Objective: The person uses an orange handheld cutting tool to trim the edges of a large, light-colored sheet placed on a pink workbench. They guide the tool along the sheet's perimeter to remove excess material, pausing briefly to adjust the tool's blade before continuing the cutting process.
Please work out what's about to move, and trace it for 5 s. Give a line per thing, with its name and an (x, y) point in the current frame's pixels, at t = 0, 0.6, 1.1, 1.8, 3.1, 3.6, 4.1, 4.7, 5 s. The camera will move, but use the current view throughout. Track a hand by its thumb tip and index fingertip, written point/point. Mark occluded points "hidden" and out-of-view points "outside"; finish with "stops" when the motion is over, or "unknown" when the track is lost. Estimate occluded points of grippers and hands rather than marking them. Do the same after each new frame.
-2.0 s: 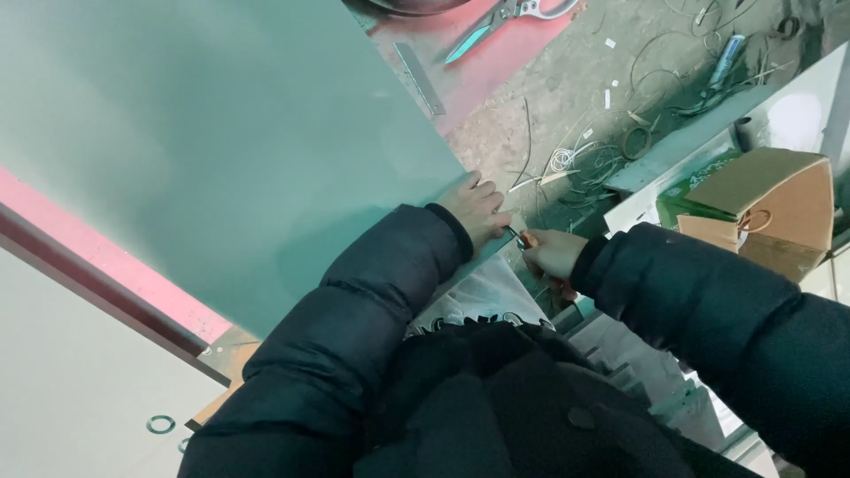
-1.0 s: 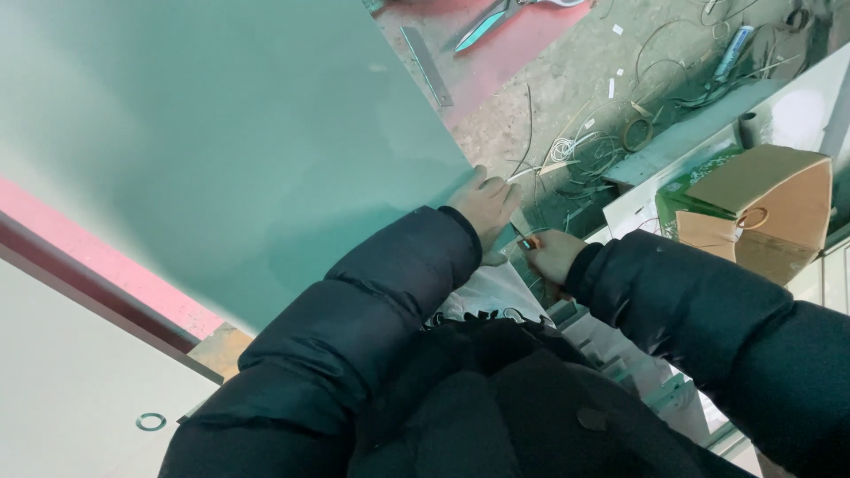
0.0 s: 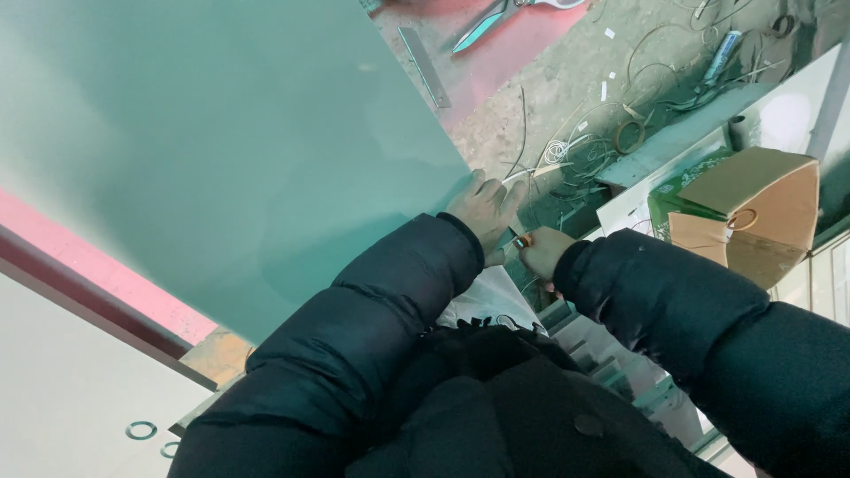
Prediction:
orange edge trimmer with black blade: (525, 240) (522, 239) (520, 236) (535, 237) (516, 254) (514, 251) (505, 254) (518, 249) (521, 248)
left hand: (518, 197)/(526, 181) (513, 200)/(530, 182) (506, 212)/(528, 179) (507, 236)/(512, 228) (491, 240)/(500, 204) (499, 237)/(512, 207) (495, 244)/(513, 208) (500, 241)/(509, 212) (494, 234)/(507, 214)
right hand: (518, 265)/(526, 281) (521, 257)/(524, 267) (515, 249)/(523, 255) (528, 248)/(534, 228) (514, 268)/(513, 239) (509, 266)/(506, 241) (503, 268)/(501, 246) (516, 268)/(510, 244) (517, 267)/(513, 236)

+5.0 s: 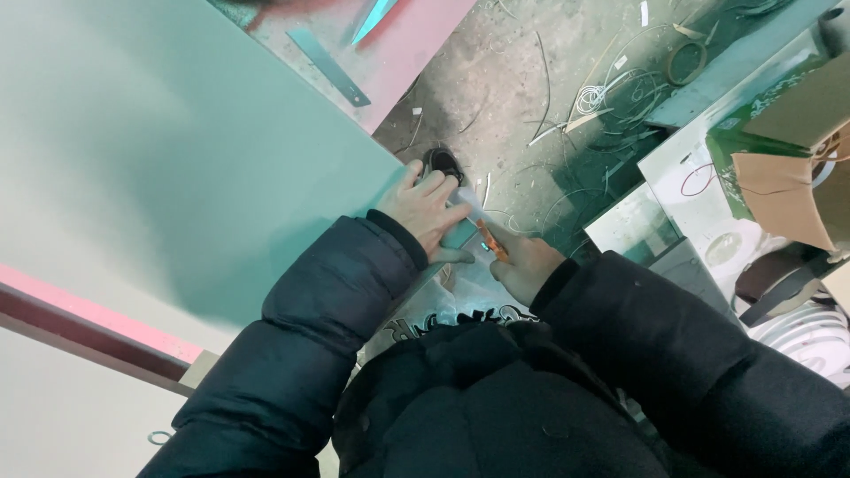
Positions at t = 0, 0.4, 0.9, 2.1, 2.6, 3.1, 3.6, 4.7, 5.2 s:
orange edge trimmer with black blade: (491, 242) (490, 241) (489, 240) (493, 245) (493, 244) (493, 241) (502, 233) (615, 250) (573, 235)
large glossy light grey panel: (151, 159) (151, 159) (151, 159) (151, 159) (151, 159) (151, 159) (151, 159) (181, 132) (41, 55)
left hand: (459, 231)/(466, 209) (460, 233)/(465, 211) (463, 238)/(461, 212) (466, 237)/(464, 211) (467, 236)/(462, 211) (467, 240)/(461, 212) (463, 232)/(464, 178) (291, 335)/(274, 347) (296, 330)/(260, 319)
right hand: (484, 265)/(485, 228) (486, 264)/(489, 226) (484, 261)/(485, 225) (486, 270)/(488, 234) (487, 269)/(492, 236) (489, 265)/(488, 225) (496, 254)/(495, 220) (600, 255)/(609, 244) (573, 238)/(557, 216)

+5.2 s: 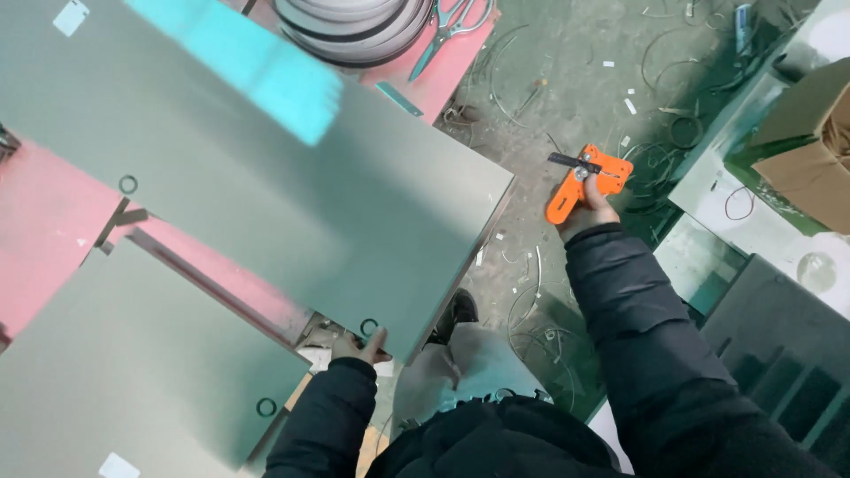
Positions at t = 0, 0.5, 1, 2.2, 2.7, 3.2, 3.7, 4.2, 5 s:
orange edge trimmer with black blade: (592, 175) (567, 157) (566, 167) (553, 178) (553, 177) (552, 179) (549, 184) (540, 202) (508, 263)
large glossy light grey panel: (246, 146) (219, 146) (251, 146) stops
left hand: (384, 327)/(352, 335) (412, 343)/(392, 344) (390, 364)/(423, 297) (382, 339)/(424, 303) (393, 368)/(424, 302) (393, 359)/(422, 298) (399, 353)/(419, 294) (393, 336)/(413, 289) (399, 358)/(412, 286)
right hand: (592, 174)/(576, 168) (548, 167)/(544, 166) (550, 174)/(546, 186) (532, 192)/(523, 216) (532, 191)/(524, 217) (532, 192)/(524, 219) (527, 198)/(521, 225) (517, 218)/(508, 241) (483, 281)/(474, 302)

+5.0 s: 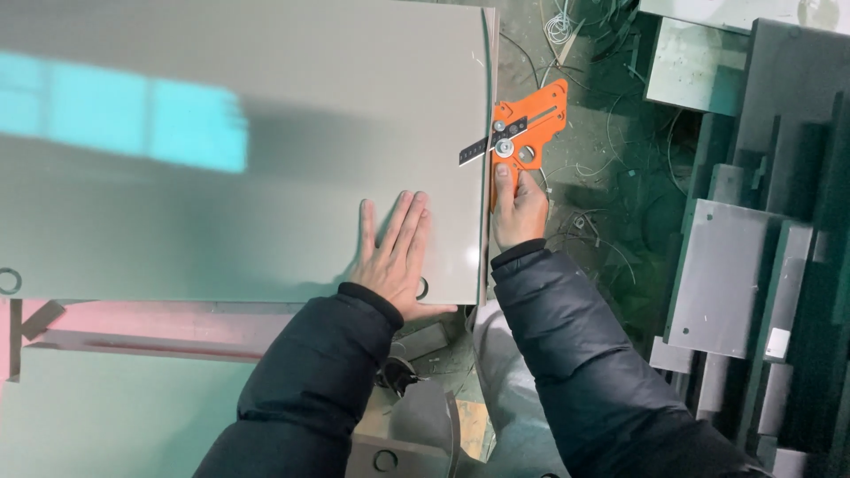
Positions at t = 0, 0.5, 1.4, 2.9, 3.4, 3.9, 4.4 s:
orange edge trimmer with black blade: (525, 130) (520, 186) (517, 260) (669, 225) (709, 213) (634, 160) (598, 61)
left hand: (457, 306)/(429, 210) (457, 307)/(427, 213) (447, 300)/(422, 202) (526, 227)/(506, 208) (497, 139)/(465, 77) (504, 151)/(475, 103) (481, 206)/(461, 182)
right hand: (506, 168)/(507, 200) (501, 225)/(503, 254) (496, 299)/(504, 327) (664, 229)/(641, 246) (705, 219)/(689, 237) (626, 173)/(609, 205) (582, 93)/(566, 112)

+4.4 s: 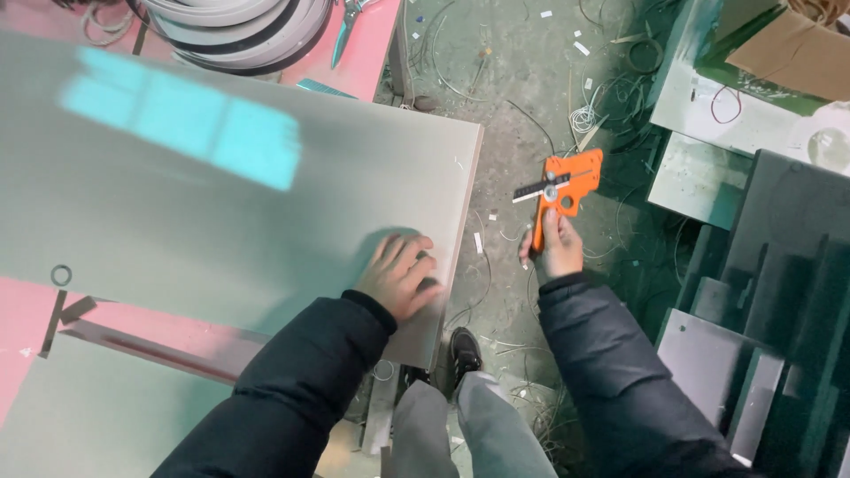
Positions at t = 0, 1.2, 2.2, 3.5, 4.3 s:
orange edge trimmer with black blade: (567, 185) (512, 107) (509, 108) (473, 263) (449, 256)
left hand: (443, 290)/(431, 265) (407, 359)/(425, 293) (403, 370)/(426, 296) (398, 343)/(398, 286) (443, 412)/(420, 399)
right hand: (550, 208)/(537, 220) (498, 130)/(502, 160) (494, 133)/(496, 156) (478, 332)/(481, 315) (465, 281)/(460, 276)

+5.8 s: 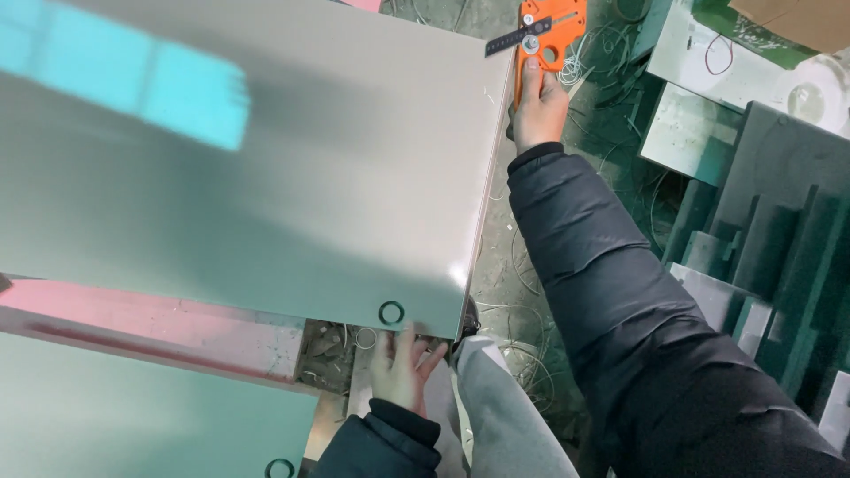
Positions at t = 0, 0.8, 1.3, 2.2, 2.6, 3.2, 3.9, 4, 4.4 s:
orange edge trimmer with black blade: (549, 31) (545, 33) (549, 34) (547, 36) (548, 37) (547, 38) (545, 38) (545, 39) (563, 44)
left hand: (405, 326)/(386, 326) (402, 321)/(408, 326) (402, 322)/(380, 332) (402, 320)/(404, 326) (402, 322)/(402, 328) (402, 321)/(408, 328) (404, 322)/(407, 330) (403, 322)/(406, 329) (439, 339)/(455, 365)
right hand: (535, 61)/(533, 98) (532, 59)/(528, 90) (531, 65)/(526, 95) (532, 57)/(522, 85) (530, 67)/(526, 97) (532, 62)/(522, 89) (530, 65)/(520, 90) (531, 65)/(516, 84) (548, 82)/(534, 101)

